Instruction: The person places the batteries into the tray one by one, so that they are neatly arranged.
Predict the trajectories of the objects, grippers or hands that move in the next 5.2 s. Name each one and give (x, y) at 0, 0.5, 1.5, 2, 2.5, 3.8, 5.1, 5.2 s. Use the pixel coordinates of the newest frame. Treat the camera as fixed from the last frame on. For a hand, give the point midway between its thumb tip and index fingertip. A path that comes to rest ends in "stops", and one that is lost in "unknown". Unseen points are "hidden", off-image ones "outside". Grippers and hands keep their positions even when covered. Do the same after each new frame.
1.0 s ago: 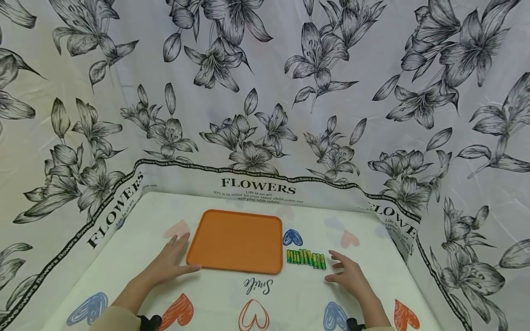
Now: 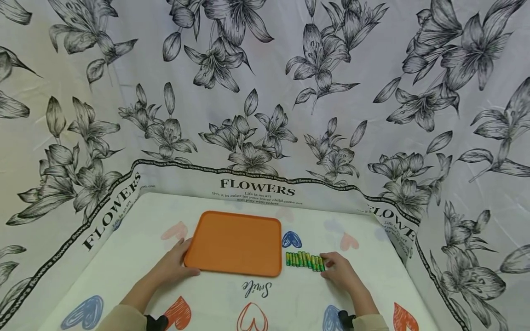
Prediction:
green and yellow battery: (321, 264) (323, 263) (300, 247) (286, 243) (272, 242) (231, 244) (222, 253) (222, 253)
right hand: (316, 266) (318, 265) (294, 249) (279, 244) (264, 243) (223, 247) (211, 255) (211, 254)

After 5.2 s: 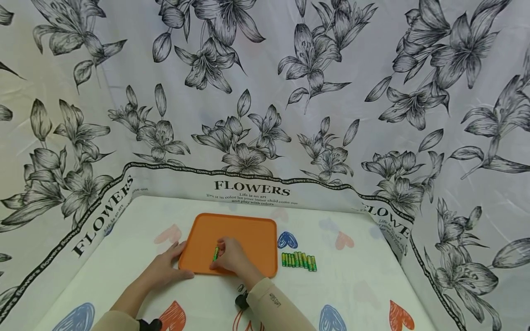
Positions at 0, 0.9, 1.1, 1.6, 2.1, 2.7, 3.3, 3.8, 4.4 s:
right hand: (205, 256) (222, 241) (226, 241) (245, 239) (266, 238) (286, 242) (304, 254) (307, 264) (309, 267)

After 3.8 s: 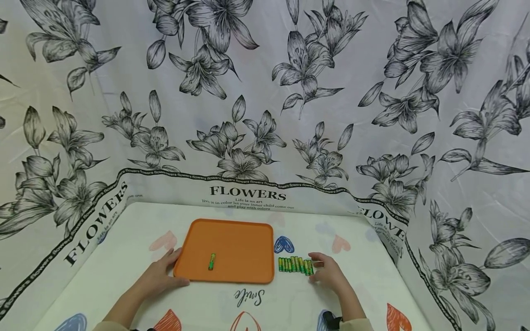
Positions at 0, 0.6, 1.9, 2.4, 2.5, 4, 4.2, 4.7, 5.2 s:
green and yellow battery: (311, 268) (311, 268) (290, 250) (273, 247) (267, 245) (219, 260) stops
right hand: (304, 269) (306, 272) (283, 252) (266, 248) (260, 247) (210, 264) (209, 266) (208, 263) (218, 259)

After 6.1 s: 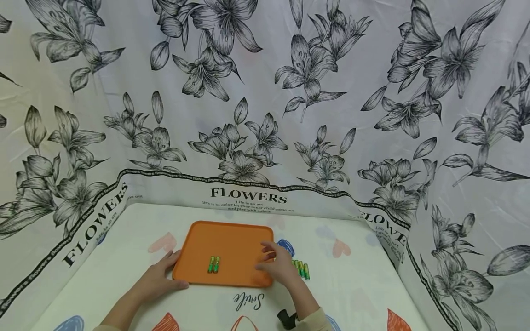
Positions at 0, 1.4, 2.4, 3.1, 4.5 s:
green and yellow battery: (307, 271) (307, 271) (300, 261) (272, 256) (223, 262)
right hand: (252, 257) (301, 275) (294, 265) (265, 259) (214, 266)

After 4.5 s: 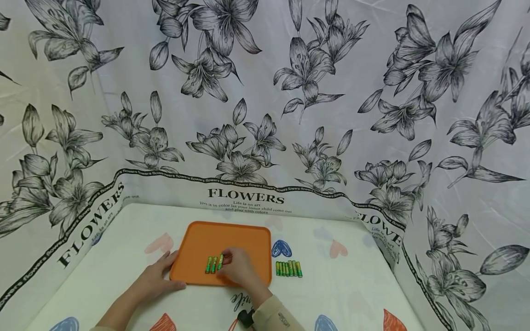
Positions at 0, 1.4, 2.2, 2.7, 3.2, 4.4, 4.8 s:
green and yellow battery: (299, 269) (299, 269) (299, 269) (300, 269) (300, 269) (294, 261) (280, 255)
right hand: (212, 266) (215, 262) (260, 257) (283, 263) (291, 272) (287, 263) (273, 258)

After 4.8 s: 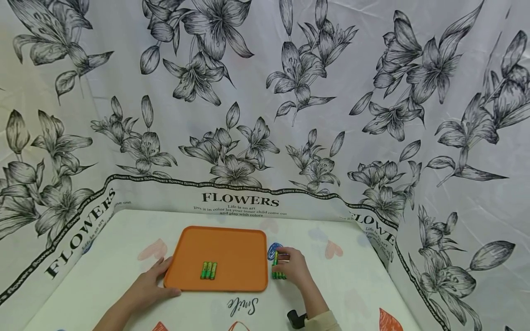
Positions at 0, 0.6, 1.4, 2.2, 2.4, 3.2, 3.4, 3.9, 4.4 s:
green and yellow battery: (276, 257) (262, 257) (229, 262) (219, 270) stops
right hand: (269, 261) (254, 259) (222, 265) (210, 273) (209, 273) (218, 267) (221, 266) (238, 263) (258, 262)

